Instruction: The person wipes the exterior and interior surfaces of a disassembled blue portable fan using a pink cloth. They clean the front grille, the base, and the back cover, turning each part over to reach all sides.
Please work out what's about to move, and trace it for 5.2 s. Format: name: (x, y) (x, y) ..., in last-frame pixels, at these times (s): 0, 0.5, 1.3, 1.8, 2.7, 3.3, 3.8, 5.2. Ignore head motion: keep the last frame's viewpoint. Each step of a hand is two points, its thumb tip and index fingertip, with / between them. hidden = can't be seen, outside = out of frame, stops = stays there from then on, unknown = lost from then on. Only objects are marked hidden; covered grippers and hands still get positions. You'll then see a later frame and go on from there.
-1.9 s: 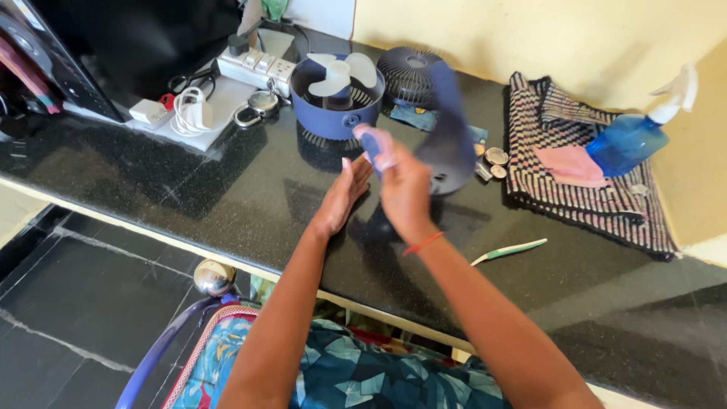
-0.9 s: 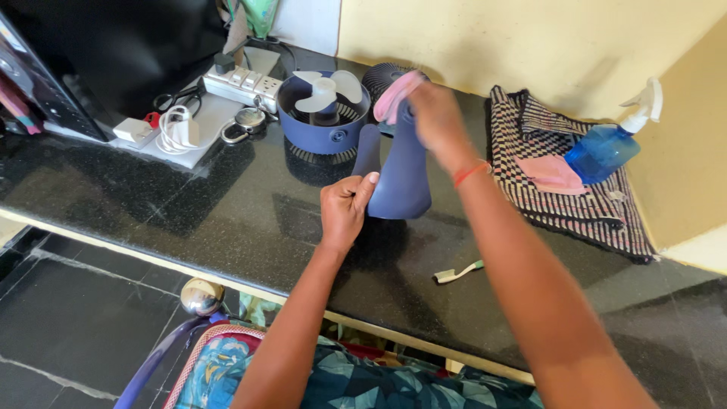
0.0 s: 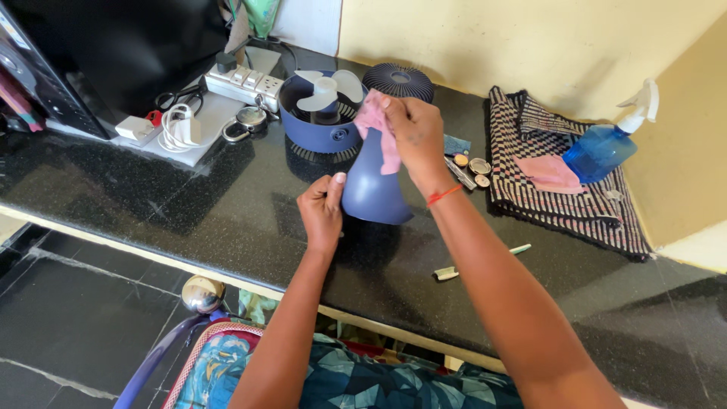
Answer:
blue U-shaped fan stand: (374, 184) (371, 191) (354, 187) (336, 168) (337, 162) (338, 181) (341, 192) (346, 193)
pink cloth: (377, 125) (371, 131) (306, 135) (358, 136) (378, 173) (369, 158) (360, 145) (331, 143)
left hand: (341, 172)/(330, 199) (348, 181)/(342, 191) (332, 181)/(336, 190) (320, 169)/(336, 191) (284, 184)/(303, 168) (291, 186)/(311, 176) (317, 168)/(318, 162) (320, 163)/(330, 184)
right hand: (385, 99)/(387, 118) (371, 118)/(366, 113) (309, 124)/(315, 126) (375, 146)/(370, 134) (346, 222)/(373, 181) (366, 146)/(365, 128) (351, 189)/(364, 151) (341, 176)/(329, 148)

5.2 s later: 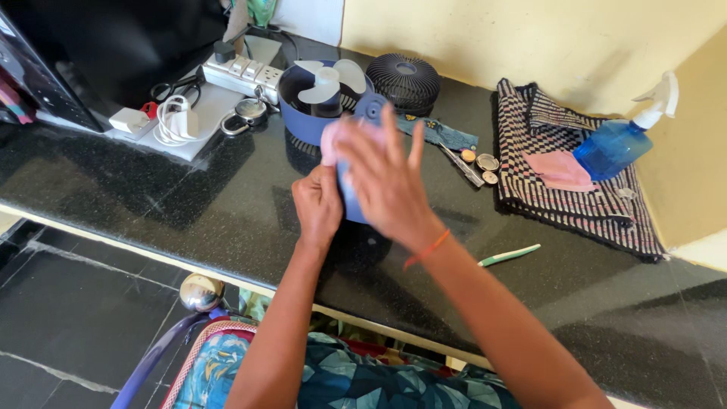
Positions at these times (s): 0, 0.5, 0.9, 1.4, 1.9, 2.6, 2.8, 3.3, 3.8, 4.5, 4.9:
blue U-shaped fan stand: (354, 191) (371, 178) (370, 188) (381, 145) (380, 156) (378, 153) (375, 154) (369, 156) (371, 150) (378, 136) (375, 137)
pink cloth: (341, 139) (377, 105) (404, 193) (357, 221) (393, 177) (389, 162) (387, 138) (382, 143) hidden hidden hidden
left hand: (328, 159)/(338, 181) (334, 155)/(342, 183) (334, 161)/(338, 190) (333, 178)/(322, 171) (344, 200)/(338, 172) (344, 189)/(347, 173) (345, 187)/(348, 171) (344, 182)/(350, 171) (342, 170)/(347, 179) (372, 169)/(356, 167) (376, 164)/(355, 170)
right hand: (350, 174)/(338, 144) (388, 134)/(380, 114) (369, 126)/(382, 121) (349, 170)/(354, 179) (402, 157)/(401, 146) (400, 162)/(394, 161) (398, 162)/(385, 141) (385, 163)/(377, 146) (381, 166)/(376, 157) (371, 155)/(380, 154) (378, 143)/(378, 139)

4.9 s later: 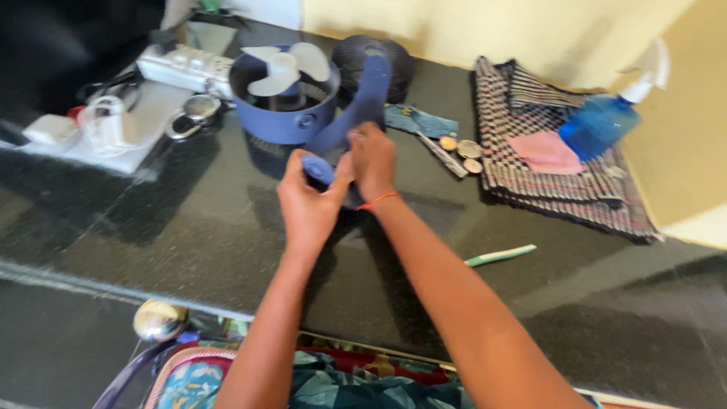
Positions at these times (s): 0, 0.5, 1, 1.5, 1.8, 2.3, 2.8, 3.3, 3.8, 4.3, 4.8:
blue U-shaped fan stand: (343, 136) (359, 151) (341, 155) (355, 153) (343, 160) (334, 193) (346, 198) (351, 201) (347, 200) (338, 207) (335, 205)
pink cloth: hidden hidden hidden hidden (304, 153) (321, 187) (322, 192) (322, 197) (328, 185) (325, 187) (341, 207)
left hand: (347, 167)/(322, 176) (328, 178)/(313, 176) (219, 192)/(248, 175) (243, 178)/(273, 158) (268, 173)/(278, 179) (277, 168)/(278, 193) (279, 171)/(279, 192) (279, 170)/(279, 182) (277, 170)/(279, 178) (275, 170)/(276, 187) (277, 165)/(271, 190)
right hand: (352, 137)/(351, 132) (326, 191)/(317, 180) (300, 213)/(285, 204) (305, 195)/(286, 181) (325, 180)/(310, 149) (329, 211)/(308, 195) (332, 204)/(314, 193) (344, 214)/(328, 207) (348, 213)/(329, 201) (330, 189)/(328, 187) (322, 190)/(323, 190)

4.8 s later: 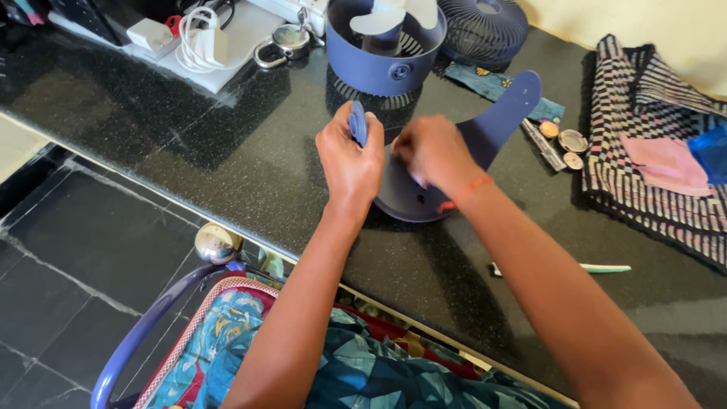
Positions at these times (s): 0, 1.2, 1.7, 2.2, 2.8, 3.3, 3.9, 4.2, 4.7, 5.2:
blue U-shaped fan stand: (423, 168) (424, 156) (442, 155) (450, 169) (445, 155) (438, 147) (428, 154) (435, 153) (446, 146) (425, 159)
pink cloth: (416, 174) (431, 201) (378, 173) (383, 187) (377, 169) (378, 189) (393, 223) (448, 175) (395, 124) (400, 184)
left hand: (371, 111)/(358, 137) (369, 111)/(355, 138) (368, 110)/(368, 133) (352, 121)/(355, 135) (345, 126)/(349, 137) (343, 120)/(354, 130) (371, 135)/(355, 155) (370, 147)/(359, 166) (380, 148)/(362, 167) (389, 120)/(339, 77)
right hand: (401, 150)/(401, 151) (441, 204)/(432, 204) (365, 144)/(369, 139) (379, 153)/(379, 151) (382, 143)/(379, 143) (368, 162)/(364, 157) (389, 213)/(402, 199) (450, 186)/(444, 182) (391, 131)/(388, 128) (402, 214)/(395, 195)

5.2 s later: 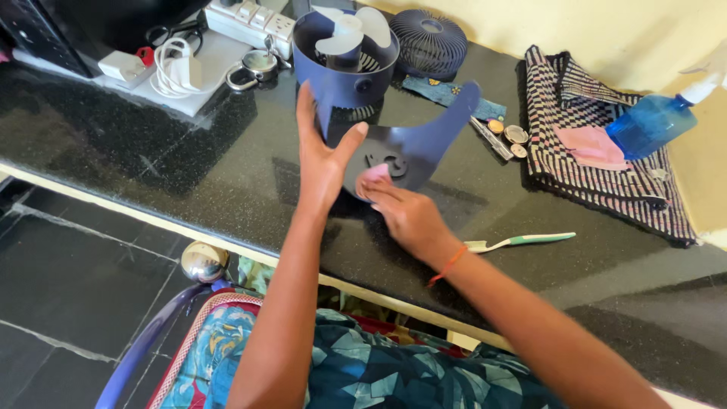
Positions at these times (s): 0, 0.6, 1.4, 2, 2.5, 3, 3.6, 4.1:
blue U-shaped fan stand: (392, 153) (373, 140) (365, 140) (384, 140) (348, 148) (414, 185) (421, 108) (422, 115)
pink cloth: (374, 178) (421, 146) (391, 159) (450, 171) (436, 160) (443, 77) (397, 137) (401, 164)
left hand: (358, 124)/(312, 91) (347, 151)/(336, 104) (338, 148)/(327, 101) (362, 157)/(337, 104) (322, 147)/(300, 119) (353, 127)/(345, 159) (335, 111)/(351, 161) (352, 132)/(350, 183)
right hand: (378, 204)/(370, 188) (409, 193)/(401, 154) (398, 169)/(386, 152) (432, 209)/(426, 171) (433, 185)/(423, 178) (460, 83)/(449, 71) (360, 203)/(349, 152) (374, 201)/(362, 157)

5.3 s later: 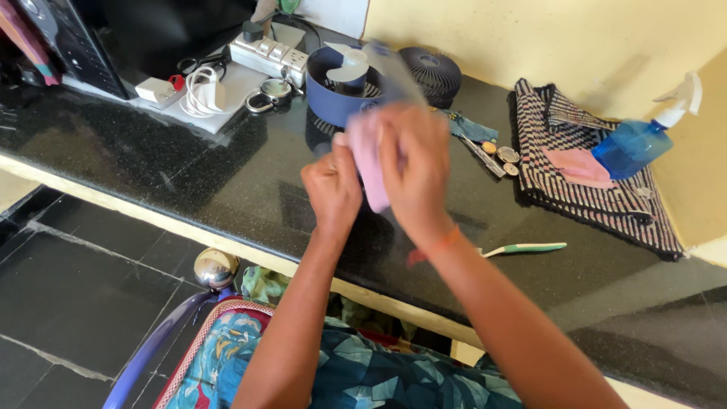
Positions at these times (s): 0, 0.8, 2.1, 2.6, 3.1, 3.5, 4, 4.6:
blue U-shaped fan stand: (392, 108) (409, 179) (359, 173) (375, 177) (381, 144) (367, 149) (362, 132) (382, 147)
pink cloth: (369, 159) (402, 97) (369, 118) (371, 130) (347, 135) (347, 120) (337, 114) (403, 76)
left hand: (341, 138)/(349, 177) (372, 152)/(361, 188) (333, 136)/(338, 174) (343, 138)/(338, 177) (329, 137)/(328, 177) (324, 128)/(329, 167) (311, 135)/(320, 168) (330, 109)/(336, 145)
right hand: (390, 139)/(385, 133) (409, 88)/(419, 58) (376, 130)/(383, 93) (369, 85)/(381, 66) (354, 130)/(371, 86) (353, 117)/(366, 79) (344, 113)/(361, 72) (405, 40)/(412, 56)

